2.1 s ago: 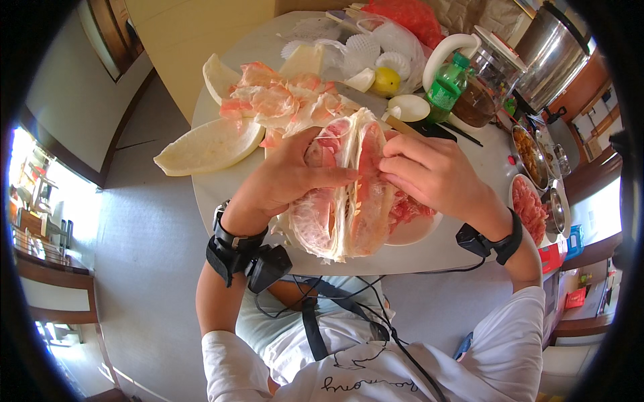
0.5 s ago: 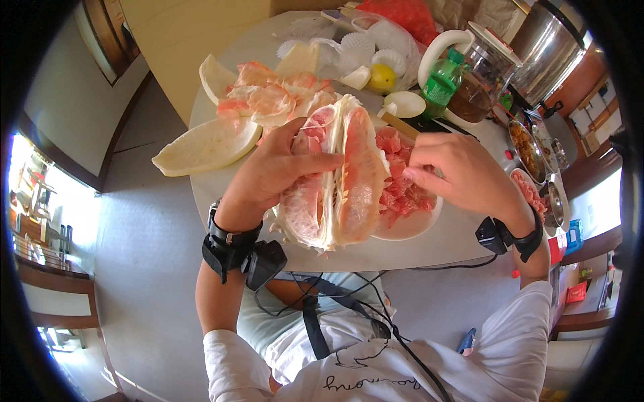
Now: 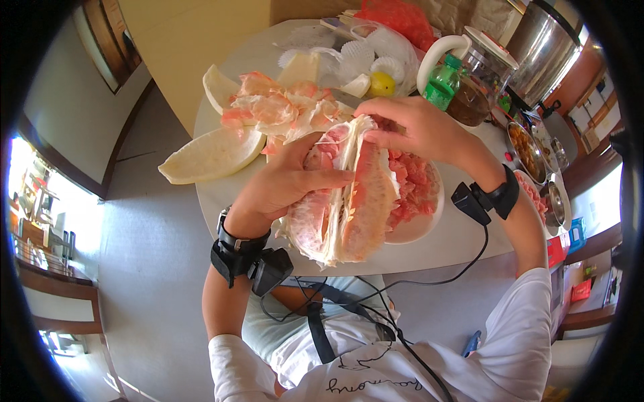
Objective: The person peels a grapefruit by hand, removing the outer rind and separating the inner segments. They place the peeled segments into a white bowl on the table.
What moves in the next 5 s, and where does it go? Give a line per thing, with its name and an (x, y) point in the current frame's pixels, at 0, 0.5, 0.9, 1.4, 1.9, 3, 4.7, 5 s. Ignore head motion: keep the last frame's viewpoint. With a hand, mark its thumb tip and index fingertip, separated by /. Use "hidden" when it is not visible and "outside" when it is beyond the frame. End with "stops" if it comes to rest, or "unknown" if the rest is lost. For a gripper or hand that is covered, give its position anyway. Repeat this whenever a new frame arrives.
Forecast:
peeled grapefruit half: (339, 193) (339, 190) (337, 187) (340, 194) (340, 196) (338, 183) (317, 123) (308, 128)
left hand: (352, 180)/(349, 135) (347, 170)/(347, 132) (342, 161)/(345, 127) (351, 174)/(351, 135) (349, 176)/(349, 134) (337, 160)/(338, 123) (309, 94)/(305, 83) (298, 101)/(297, 92)
right hand: (369, 141)/(359, 113) (383, 121)/(376, 97) (395, 142)/(402, 132) (378, 139)/(374, 128) (375, 136)/(370, 128) (403, 144)/(406, 140) (309, 79)/(328, 79) (297, 81)/(313, 88)

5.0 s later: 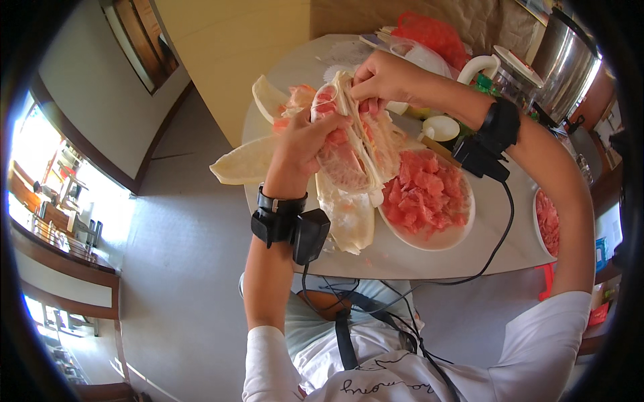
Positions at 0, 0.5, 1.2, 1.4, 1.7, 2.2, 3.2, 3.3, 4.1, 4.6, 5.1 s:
peeled grapefruit half: (354, 141) (337, 134) (340, 136) (334, 137) (334, 136) (335, 138) (278, 119) (297, 121) (308, 124) (311, 125) (315, 128)
left hand: (345, 116)/(344, 107) (331, 110)/(324, 94) (339, 126)/(323, 95) (334, 124)/(319, 97) (333, 125)/(320, 97) (334, 124)/(318, 96) (248, 101)/(243, 98) (273, 102)/(267, 95) (292, 101)/(279, 91) (299, 101)/(285, 92) (300, 104)/(287, 94)
right hand: (346, 97)/(359, 104) (330, 95)/(343, 81) (340, 93)/(342, 84) (335, 100)/(333, 89) (330, 93)/(330, 84) (333, 87)/(348, 86) (393, 111)/(410, 122) (376, 118)/(392, 125) (298, 94)/(299, 106) (307, 96)/(301, 100) (319, 113)/(316, 109)

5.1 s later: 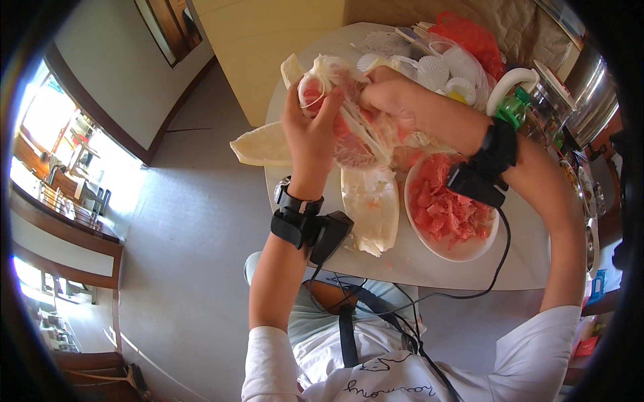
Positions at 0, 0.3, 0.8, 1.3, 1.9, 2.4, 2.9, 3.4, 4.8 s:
peeled grapefruit half: (347, 117) (339, 113) (341, 115) (342, 112) (323, 104) (350, 115) (355, 116) (361, 121) (360, 120)
left hand: (336, 90)/(322, 77) (335, 89)/(315, 75) (339, 92)/(316, 73) (332, 86)/(307, 71) (295, 82)/(288, 75) (330, 88)/(326, 76) (338, 89)/(336, 78) (350, 91)/(340, 77) (357, 100)/(330, 76)
right hand: (353, 101)/(349, 97) (354, 82)/(361, 71) (358, 104)/(370, 104) (377, 94)/(386, 99) (391, 100)/(391, 103) (375, 92)/(382, 89) (385, 82)/(381, 80) (363, 103)/(364, 85) (371, 79)/(377, 78)

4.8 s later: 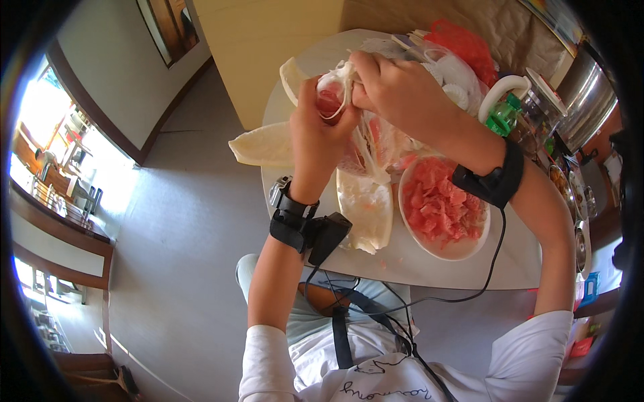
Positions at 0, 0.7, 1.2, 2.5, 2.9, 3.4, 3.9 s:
peeled grapefruit half: (357, 123) (368, 134) (352, 123) (348, 124) (348, 121) (344, 119) (339, 119)
grapefruit segment: hidden hidden hidden hidden hidden (369, 119) (383, 118)
left hand: (355, 103)/(330, 80) (362, 107)/(341, 85) (338, 92)/(322, 83) (353, 114)/(334, 93) (352, 111)/(333, 92) (344, 109)/(327, 91) (333, 101)/(315, 88)
right hand: (369, 83)/(375, 83) (356, 82)/(376, 79) (331, 57)/(350, 58) (356, 101)/(351, 94) (363, 103)/(358, 94) (375, 107)/(370, 101) (391, 107)/(382, 101)

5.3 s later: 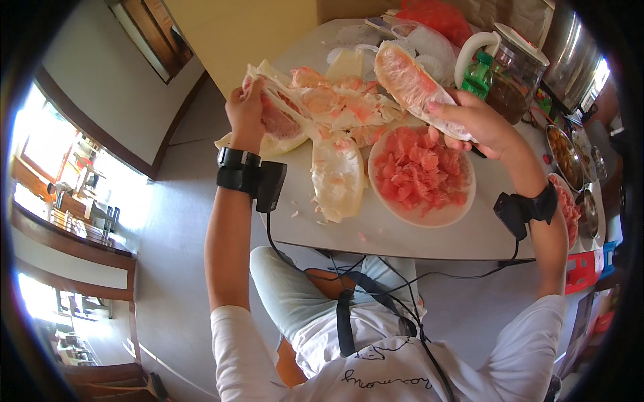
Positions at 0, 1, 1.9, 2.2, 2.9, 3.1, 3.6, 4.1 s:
grapefruit segment: (418, 88) (422, 89) (412, 94) (407, 98) (396, 95) (370, 83) (378, 81) (395, 92)
left hand: (259, 78)/(257, 87) (367, 48)/(399, 68) (424, 133)/(403, 81) (396, 91)/(396, 78) (388, 87)/(387, 77) (363, 87)/(364, 77) (377, 90)/(370, 74) (405, 112)/(389, 62)
right hand: (430, 106)/(425, 112) (449, 104)/(438, 110) (422, 106)/(418, 105) (416, 118)/(414, 100) (409, 132)/(412, 126) (410, 85)/(410, 82) (417, 88)/(407, 86) (416, 93)/(413, 97)

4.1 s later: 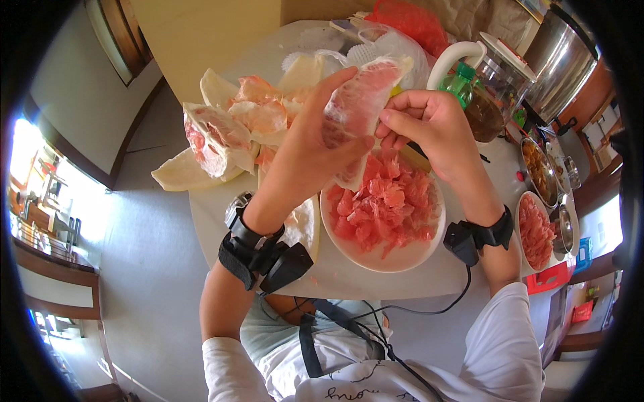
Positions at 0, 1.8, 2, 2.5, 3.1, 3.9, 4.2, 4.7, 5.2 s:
grapefruit segment: (358, 113) (368, 139) (360, 151) (333, 147) (320, 144) (339, 184) (344, 178) (348, 169) (344, 156)
left hand: (369, 139)/(353, 74) (382, 170)/(370, 111) (362, 156)/(375, 120) (323, 144)/(352, 126) (325, 137)/(342, 129) (344, 178)/(365, 170) (359, 161)/(371, 121) (357, 156)/(369, 111) (348, 149)/(366, 140)
right hand: (385, 115)/(380, 118) (381, 141)/(385, 138) (392, 130)/(402, 128) (415, 109)/(425, 114) (357, 118)/(361, 114) (377, 135)/(374, 128) (374, 132)/(368, 122) (381, 116)/(379, 96) (386, 94)/(396, 89)

